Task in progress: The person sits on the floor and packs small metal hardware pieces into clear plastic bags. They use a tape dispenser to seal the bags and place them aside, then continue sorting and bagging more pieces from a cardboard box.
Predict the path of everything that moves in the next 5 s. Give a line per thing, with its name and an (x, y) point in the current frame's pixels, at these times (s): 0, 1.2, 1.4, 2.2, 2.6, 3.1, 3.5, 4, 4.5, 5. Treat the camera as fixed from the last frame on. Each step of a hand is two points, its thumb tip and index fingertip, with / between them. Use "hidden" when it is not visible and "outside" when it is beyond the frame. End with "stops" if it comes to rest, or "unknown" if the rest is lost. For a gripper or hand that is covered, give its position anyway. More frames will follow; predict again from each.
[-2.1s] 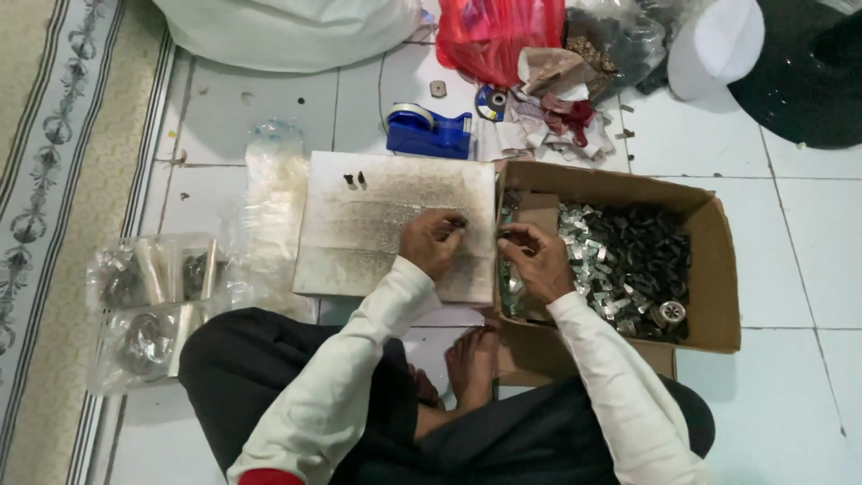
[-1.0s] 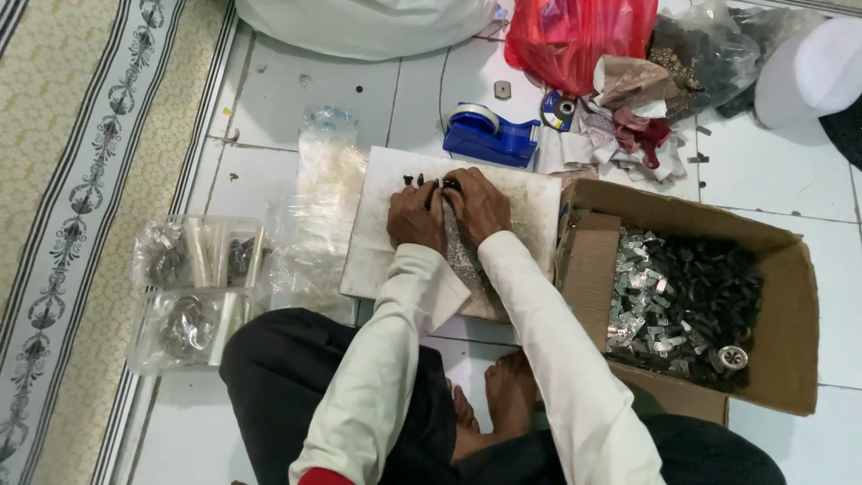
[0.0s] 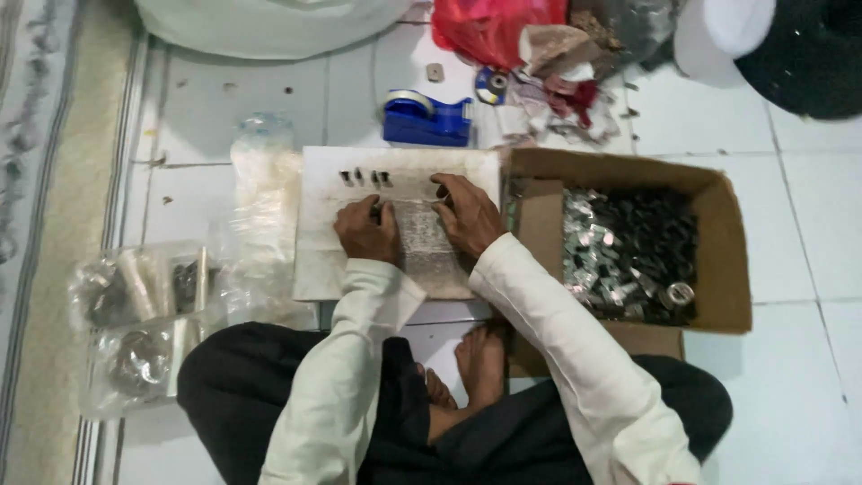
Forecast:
small black metal clip: hidden hidden hidden (603, 215) (440, 185) (401, 183) stops
small black metal clip: hidden hidden hidden (665, 230) (555, 197) (413, 178) stops
left hand: (388, 206)/(376, 198) (638, 255)/(637, 253) (633, 258)/(636, 255) (599, 220)/(598, 209) (438, 188)/(434, 181) (403, 186)/(397, 182) (403, 189)/(396, 183) (405, 191)/(396, 188) (484, 218)/(481, 212) (629, 227)/(624, 225)
right hand: (435, 203)/(431, 179) (666, 256)/(666, 244) (665, 259)/(663, 246) (658, 232)/(665, 229) (550, 204)/(554, 188) (414, 183)/(415, 171) (410, 187)/(412, 175) (414, 192)/(417, 166) (504, 214)/(508, 189) (678, 229)/(686, 215)

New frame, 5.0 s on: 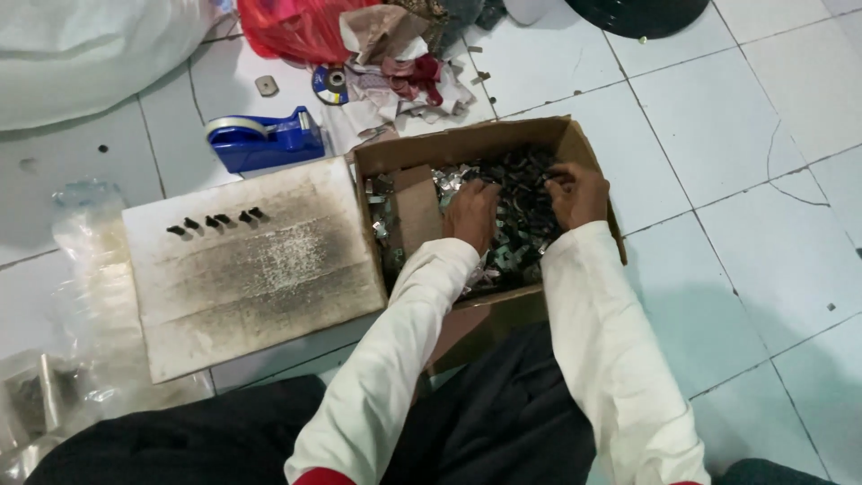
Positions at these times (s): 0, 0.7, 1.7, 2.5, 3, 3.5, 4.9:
small black metal clip: hidden hidden (494, 182) (282, 223) stops
small black metal clip: hidden hidden (506, 182) (311, 212) (287, 211) stops
left hand: (496, 197)/(492, 196) (518, 199)/(521, 195) (498, 187)/(500, 175) (295, 222)/(280, 217) (293, 218)/(284, 212) (295, 220)/(283, 213) (516, 201)/(513, 196)
right hand: (545, 183)/(548, 169) (551, 174)/(554, 171) (507, 185)/(507, 171) (317, 216)/(311, 206) (297, 216)/(289, 204) (300, 217)/(289, 199) (559, 192)/(561, 181)

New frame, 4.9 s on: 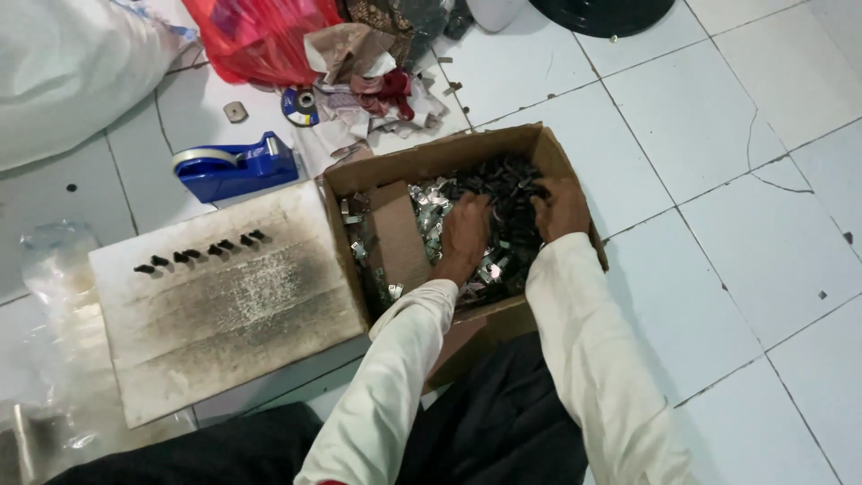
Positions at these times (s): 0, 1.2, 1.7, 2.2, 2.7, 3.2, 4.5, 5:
small black metal clip: hidden hidden (492, 189) (422, 211) (277, 246) (278, 236) stops
small black metal clip: hidden hidden (504, 188) (433, 202) (316, 232) (290, 230) stops
left hand: (490, 207)/(488, 202) (516, 189)/(513, 182) (487, 194)/(493, 176) (429, 227)/(430, 210) (281, 252)/(274, 242) (284, 241)/(279, 236) (347, 274)/(347, 265) (458, 211)/(462, 208)
right hand: (534, 195)/(535, 183) (537, 193)/(539, 185) (507, 193)/(508, 182) (437, 210)/(438, 194) (317, 242)/(313, 227) (294, 236)/(284, 225) (413, 264)/(410, 250) (522, 197)/(523, 183)

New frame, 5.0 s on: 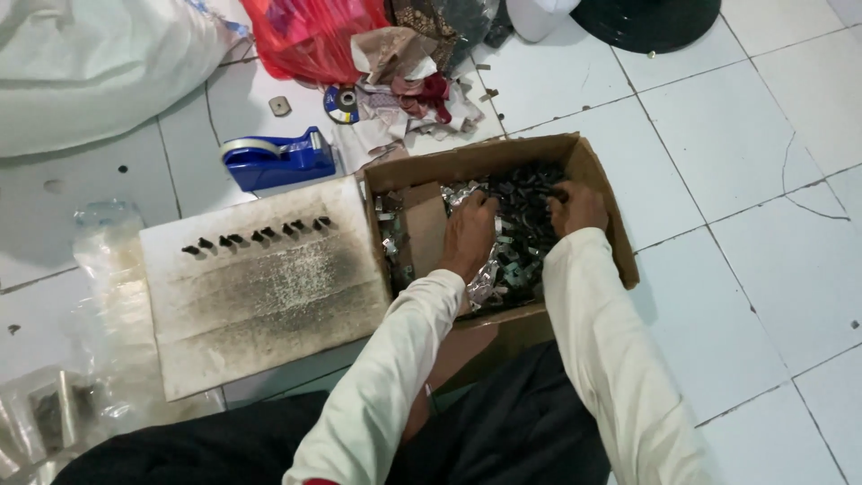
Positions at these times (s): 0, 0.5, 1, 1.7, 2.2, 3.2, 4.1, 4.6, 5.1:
small black metal clip: hidden hidden (491, 190) (269, 287) (212, 280) (217, 281) (201, 289) stops
small black metal clip: hidden hidden (540, 191) (366, 261) (223, 277) (213, 283) stops
left hand: (489, 213)/(493, 210) (502, 201)/(506, 192) (491, 193)/(495, 182) (274, 295)/(265, 285) (214, 286)/(206, 280) (223, 292)/(206, 280) (483, 210)/(490, 202) (506, 189)/(504, 191) (494, 192)/(501, 181)
right hand: (551, 203)/(554, 190) (533, 199)/(539, 199) (552, 194)/(544, 184) (366, 269)/(364, 256) (226, 283)/(223, 271) (224, 293)/(215, 269) (541, 196)/(542, 181) (555, 177)/(548, 161) (545, 190)/(550, 181)

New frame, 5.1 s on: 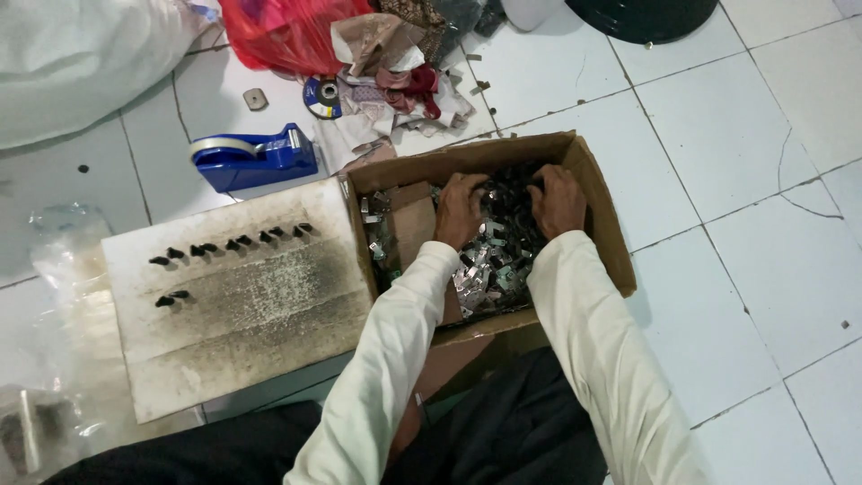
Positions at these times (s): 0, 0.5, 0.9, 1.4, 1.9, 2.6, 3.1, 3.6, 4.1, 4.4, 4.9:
small black metal clip: hidden (448, 209) (279, 274) (211, 286) (220, 282) (209, 293) stops
small black metal clip: hidden (497, 188) (329, 255) (219, 279) (222, 280) stops
small black metal clip: hidden hidden hidden hidden hidden hidden hidden hidden hidden (499, 191) (403, 242)
small black metal clip: hidden hidden hidden hidden hidden hidden hidden hidden hidden (526, 189) (412, 236)
left hand: (479, 190)/(485, 179) (451, 216)/(449, 201) (286, 279)/(276, 269) (222, 290)/(209, 286) (228, 289)/(213, 285) (263, 312)/(249, 309) (472, 225)/(474, 215) (526, 202)/(517, 187) (510, 190)/(510, 177) (495, 193)/(498, 187) (411, 251)/(405, 230)
right hand: (531, 189)/(536, 179) (495, 193)/(497, 180) (335, 258)/(331, 241) (225, 283)/(219, 270) (229, 286)/(220, 269) (288, 286)/(279, 270) (541, 192)/(543, 176) (542, 190)/(542, 176) (542, 181)/(543, 174) (530, 193)/(530, 184) (417, 241)/(415, 226)

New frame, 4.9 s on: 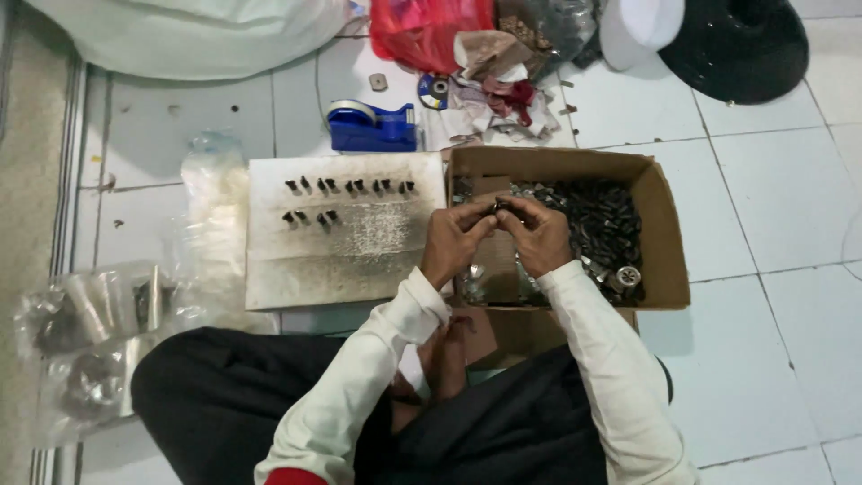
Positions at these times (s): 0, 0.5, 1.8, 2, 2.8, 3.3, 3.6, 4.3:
small black metal clip: (492, 209) (346, 221) stops
small black metal clip: (500, 206) (370, 215) (357, 215) stops
small black metal clip: hidden hidden hidden hidden hidden hidden (566, 186) (406, 222)
small black metal clip: hidden hidden hidden hidden hidden hidden (590, 193) (429, 217)
left hand: (498, 217)/(495, 200) (347, 231)/(343, 220) (352, 237)/(346, 232) (389, 245)/(381, 241) (564, 202)/(571, 198) (567, 191)/(567, 188) (562, 185)/(567, 178) (407, 228)/(403, 215)
right hand: (501, 212)/(502, 200) (370, 222)/(369, 209) (370, 228)/(370, 208) (406, 223)/(402, 205) (597, 209)/(591, 194) (586, 204)/(584, 200) (594, 191)/(591, 189) (433, 222)/(432, 204)

